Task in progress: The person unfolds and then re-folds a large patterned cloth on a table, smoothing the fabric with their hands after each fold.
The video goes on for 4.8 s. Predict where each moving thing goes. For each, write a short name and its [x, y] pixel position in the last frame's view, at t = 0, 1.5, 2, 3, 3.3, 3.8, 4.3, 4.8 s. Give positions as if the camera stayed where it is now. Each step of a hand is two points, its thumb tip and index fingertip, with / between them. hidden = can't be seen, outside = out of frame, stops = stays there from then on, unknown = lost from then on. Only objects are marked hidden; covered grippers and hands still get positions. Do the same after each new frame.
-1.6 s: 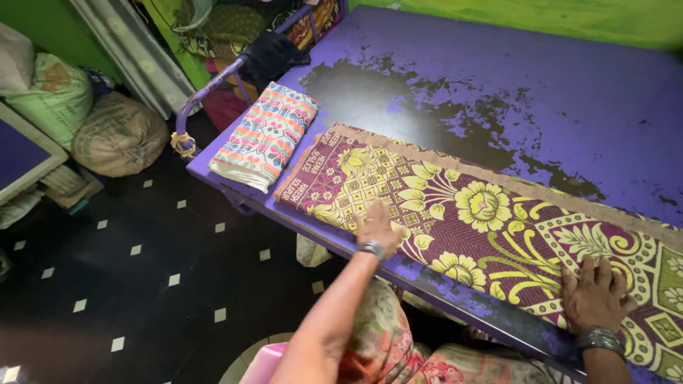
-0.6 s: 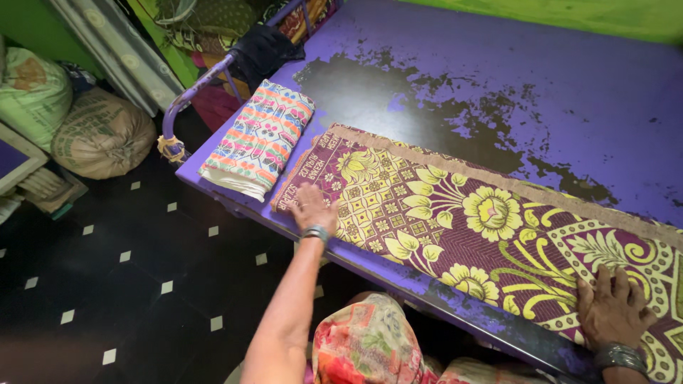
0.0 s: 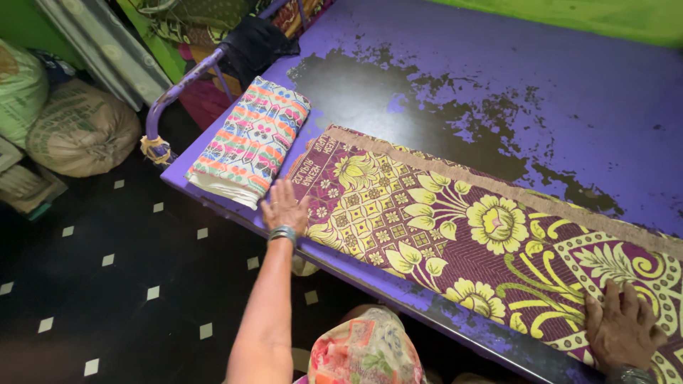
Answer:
left hand: [309, 196]/[288, 178] [371, 156]/[363, 135] [351, 143]/[332, 123] [451, 196]/[436, 168] stops
right hand: [589, 300]/[611, 281] [595, 309]/[619, 288] [594, 301]/[619, 285] [497, 232]/[517, 204] [501, 199]/[518, 177] [538, 213]/[561, 192] [565, 225]/[593, 204] [593, 220]/[622, 203]

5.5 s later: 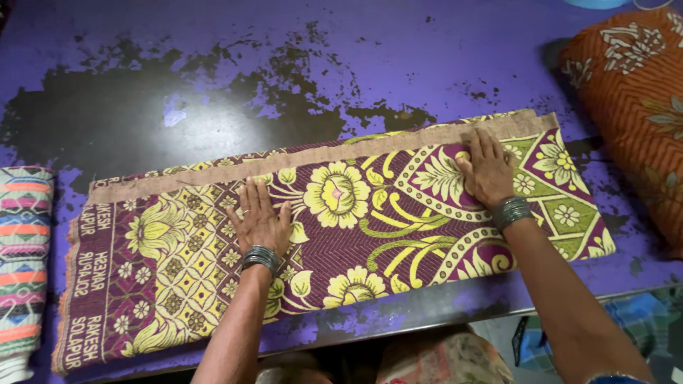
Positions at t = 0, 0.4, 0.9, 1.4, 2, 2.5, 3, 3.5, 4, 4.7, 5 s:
maroon and yellow floral cloth: [341, 226] [341, 226] [341, 226] [341, 226] [340, 236] [279, 244] [279, 257] [274, 237] [285, 238] stops
left hand: [287, 203]/[259, 179] [286, 203]/[258, 179] [287, 204]/[259, 179] [289, 206]/[260, 183] [315, 255]/[284, 225] [313, 258]/[282, 228] [325, 244]/[299, 219] [360, 223]/[343, 196] [358, 208]/[353, 204] [355, 196]/[360, 166] [401, 201]/[396, 169]
right hand: [459, 158]/[471, 132] [465, 133]/[479, 112] [520, 140]/[535, 119] [550, 203]/[566, 184] [566, 208]/[564, 198] [407, 234]/[401, 209] [400, 250]/[399, 217] [371, 284]/[365, 271] [422, 237]/[425, 208] [419, 242]/[419, 216] [422, 242]/[422, 216]

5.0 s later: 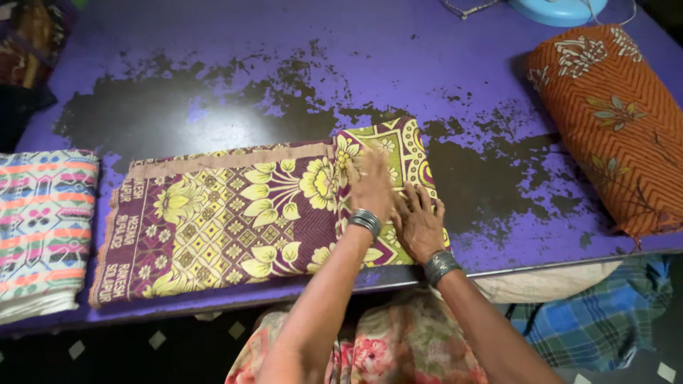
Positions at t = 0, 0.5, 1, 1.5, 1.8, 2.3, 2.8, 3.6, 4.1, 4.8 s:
maroon and yellow floral cloth: [275, 211] [275, 211] [275, 211] [275, 211] [275, 211] [275, 211] [275, 211] [275, 211] [283, 220] [341, 216]
left hand: [378, 180]/[373, 152] [378, 215]/[349, 190] [376, 210]/[347, 187] [376, 212]/[348, 188] [374, 213]/[344, 187] [372, 213]/[342, 189] [362, 218]/[333, 195] [352, 230]/[333, 206] [365, 239]/[344, 213] [176, 276]/[140, 286]
right hand: [394, 215]/[395, 193] [416, 212]/[437, 187] [390, 161]/[403, 135] [362, 156]/[371, 130] [333, 170]/[335, 144] [385, 165]/[400, 139] [394, 204]/[408, 177] [392, 243]/[400, 213] [432, 231]/[441, 203] [472, 235]/[485, 209]

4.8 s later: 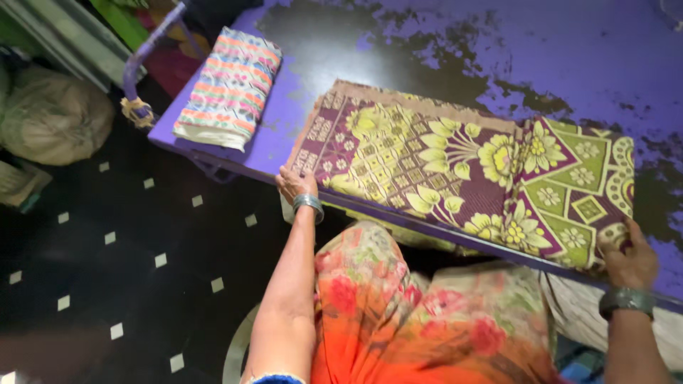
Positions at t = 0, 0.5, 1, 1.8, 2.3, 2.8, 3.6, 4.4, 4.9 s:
maroon and yellow floral cloth: [464, 176] [466, 172] [467, 173] [487, 187] [487, 186] [491, 185] stops
left hand: [308, 173]/[281, 169] [307, 157]/[281, 158] [314, 121]/[306, 115] [371, 195]/[392, 172] [393, 215]/[386, 204] [396, 208]/[387, 207] [406, 203]/[400, 203] [388, 199]/[372, 168] [378, 231]/[383, 177]
right hand: [598, 239]/[625, 220] [592, 218]/[609, 205] [591, 231]/[617, 210] [600, 245]/[630, 224] [605, 245]/[633, 224] [608, 247]/[636, 226] [605, 242]/[633, 221] [607, 241]/[634, 220] [582, 229]/[614, 205]

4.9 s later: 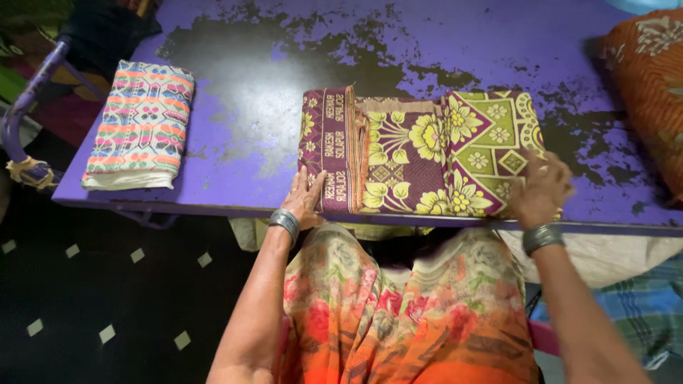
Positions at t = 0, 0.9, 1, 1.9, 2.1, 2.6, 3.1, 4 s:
left hand: [328, 223]/[322, 169] [314, 202]/[308, 161] [315, 200]/[312, 164] [344, 182]/[328, 155] [349, 183]/[325, 156] [350, 184]/[322, 156] [350, 181]/[323, 153] [349, 177]/[321, 150]
right hand: [505, 181]/[525, 154] [374, 168]/[359, 162] [380, 191]/[363, 181] [342, 179]/[343, 153] [348, 158]/[351, 135] [355, 115]/[361, 95] [319, 124]/[322, 100] [311, 122]/[311, 100]

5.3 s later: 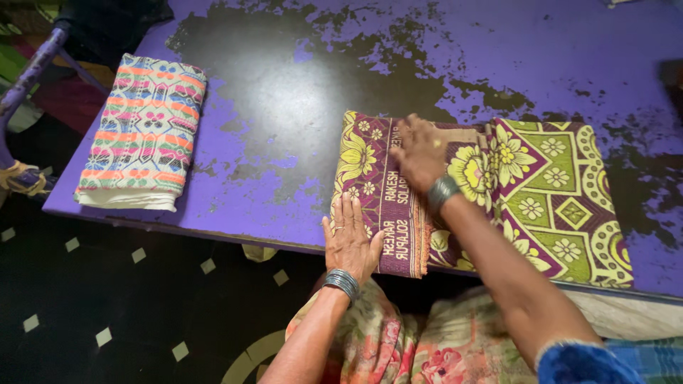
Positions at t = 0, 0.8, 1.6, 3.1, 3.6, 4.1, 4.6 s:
maroon and yellow floral cloth: [476, 198] [476, 198] [461, 192] [484, 195] [491, 194] stops
left hand: [383, 230]/[352, 196] [380, 230]/[350, 196] [362, 224]/[327, 192] [475, 241]/[460, 213] [470, 232]/[457, 212] [468, 231]/[455, 212] [470, 227]/[453, 205]
right hand: [392, 149]/[402, 122] [392, 172]/[401, 142] [445, 232]/[457, 204] [565, 239]/[590, 216] [522, 282]/[522, 229] [544, 271]/[526, 235] [560, 256]/[549, 225]

